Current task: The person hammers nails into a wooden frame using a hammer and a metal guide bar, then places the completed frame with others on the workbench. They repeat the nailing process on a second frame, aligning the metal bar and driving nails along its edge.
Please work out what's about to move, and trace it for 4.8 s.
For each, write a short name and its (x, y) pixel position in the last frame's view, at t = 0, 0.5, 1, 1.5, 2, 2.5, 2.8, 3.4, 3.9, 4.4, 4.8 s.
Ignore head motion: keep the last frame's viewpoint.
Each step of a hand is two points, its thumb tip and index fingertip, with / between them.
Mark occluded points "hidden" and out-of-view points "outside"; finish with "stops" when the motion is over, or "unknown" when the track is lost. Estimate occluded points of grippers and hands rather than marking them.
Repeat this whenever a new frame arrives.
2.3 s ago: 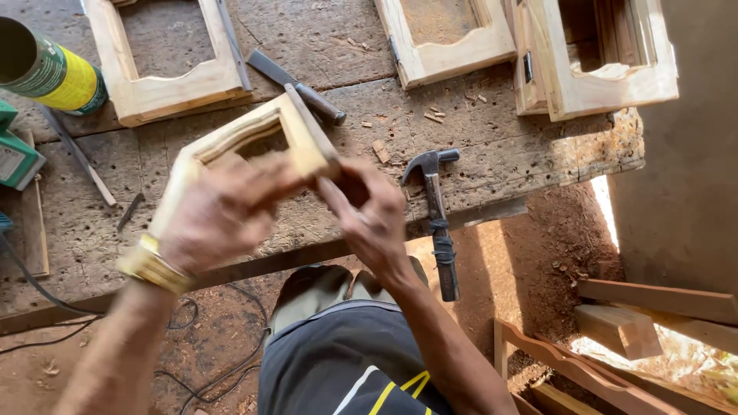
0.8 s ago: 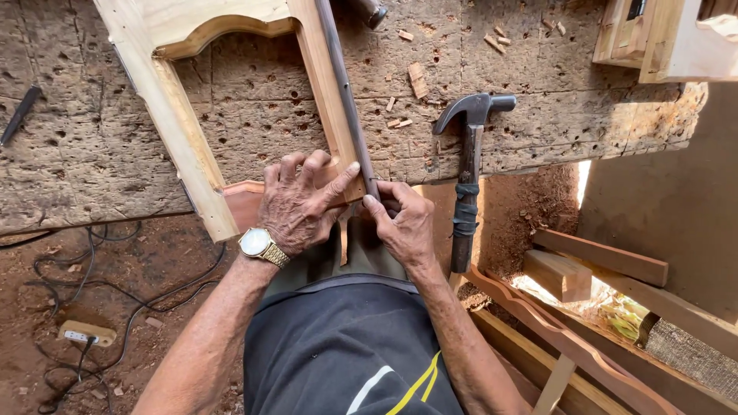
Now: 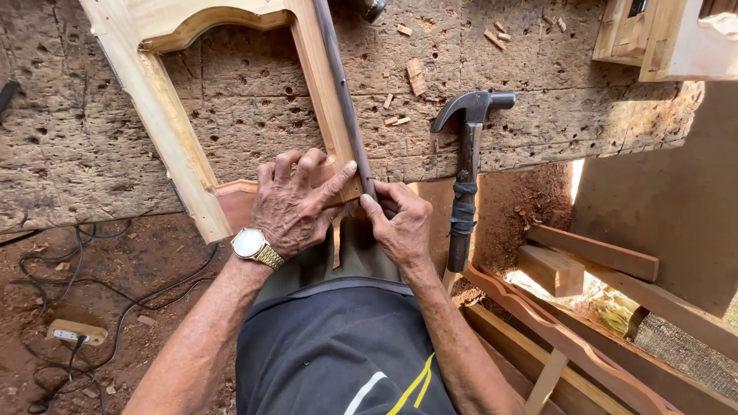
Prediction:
wooden frame with dark edge strip: (233, 101) (226, 98) (231, 106) (228, 106) (233, 107) (232, 105) (230, 104) (236, 103) (240, 117) (239, 110) (226, 111)
right hand: (362, 197)/(366, 185) (362, 195)/(368, 182) (366, 191)/(373, 180) (363, 191)/(371, 179) (366, 178)/(370, 170) (364, 169)/(362, 169) (362, 170)/(363, 170) (366, 172)/(369, 173) (371, 177)/(373, 176) (367, 177)/(368, 176) (362, 178)/(365, 176)

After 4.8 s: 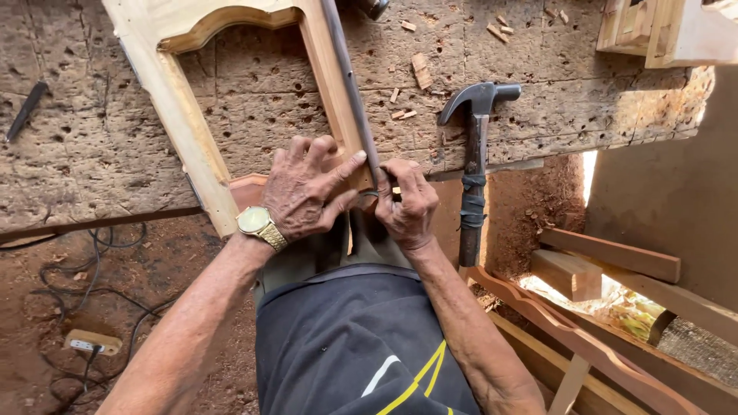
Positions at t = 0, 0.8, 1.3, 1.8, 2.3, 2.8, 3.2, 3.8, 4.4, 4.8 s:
wooden frame with dark edge strip: (247, 101) (250, 94) (262, 86) (269, 74) (277, 68) (284, 68) (295, 79) (303, 98) (316, 89) (299, 96)
claw hammer: (475, 163) (475, 163) (475, 163) (475, 163) (475, 163) (475, 163) (475, 163) (475, 163) (464, 165) (419, 252)
left hand: (353, 195)/(367, 150) (368, 133)/(374, 130) (385, 158)/(384, 139) (392, 152)/(381, 129) (393, 148)/(384, 130) (399, 145)/(388, 126) (397, 135)/(414, 139) (388, 138)/(415, 152) (392, 129)/(409, 147) (372, 143)/(401, 144)
right hand: (378, 169)/(381, 167) (387, 168)/(393, 160) (395, 165)/(396, 165) (402, 158)/(404, 156) (407, 155)/(406, 154) (407, 154)/(406, 153) (410, 150)/(415, 149) (408, 153)/(410, 157) (469, 140)/(481, 132) (428, 253)/(447, 220)

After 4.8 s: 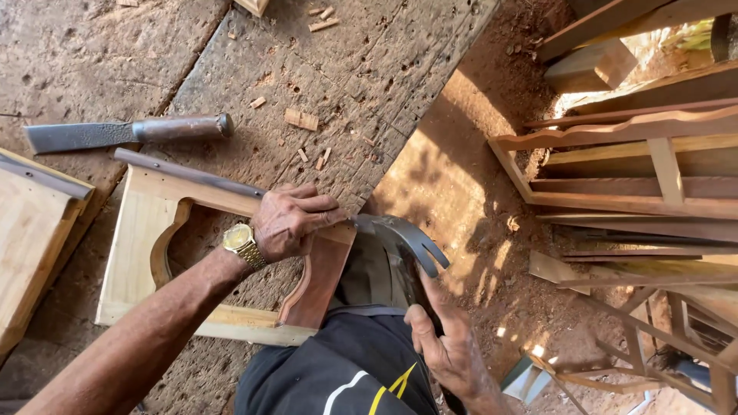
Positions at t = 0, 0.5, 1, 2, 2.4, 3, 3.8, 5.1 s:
wooden frame with dark edge strip: (226, 251) (229, 253) (222, 255) (239, 233) (236, 238) (224, 242) (222, 246) (219, 248)
claw hammer: (424, 294) (434, 306) (400, 283) (413, 219) (431, 271) (405, 269) (401, 269) (396, 273)
left hand: (319, 228)/(346, 210) (318, 234)/(343, 215) (314, 241)/(338, 219) (316, 195)/(326, 189) (321, 189)/(325, 176) (318, 199)/(319, 187) (311, 205)/(316, 190) (313, 212)/(314, 197)
right hand: (414, 314)/(419, 270) (416, 324)/(426, 284) (400, 312)/(397, 268) (385, 231)/(401, 219) (414, 304)/(445, 246) (406, 299)/(401, 250) (408, 303)/(407, 255) (396, 308)/(392, 263)

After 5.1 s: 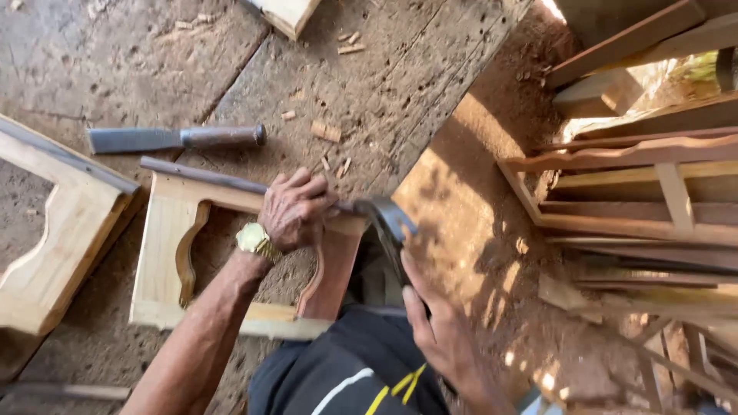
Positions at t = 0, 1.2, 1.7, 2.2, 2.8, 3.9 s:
wooden frame with dark edge strip: (247, 254) (244, 259) (227, 291) (193, 352) (190, 349) (197, 354)
claw hammer: (411, 277) (422, 266) (404, 135) (401, 158) stops
left hand: (332, 222)/(333, 209) (346, 228)/(355, 213) unknown
right hand: (412, 309)/(407, 266) (420, 288)/(429, 242) (392, 188)/(412, 155) (402, 179)/(415, 151) stops

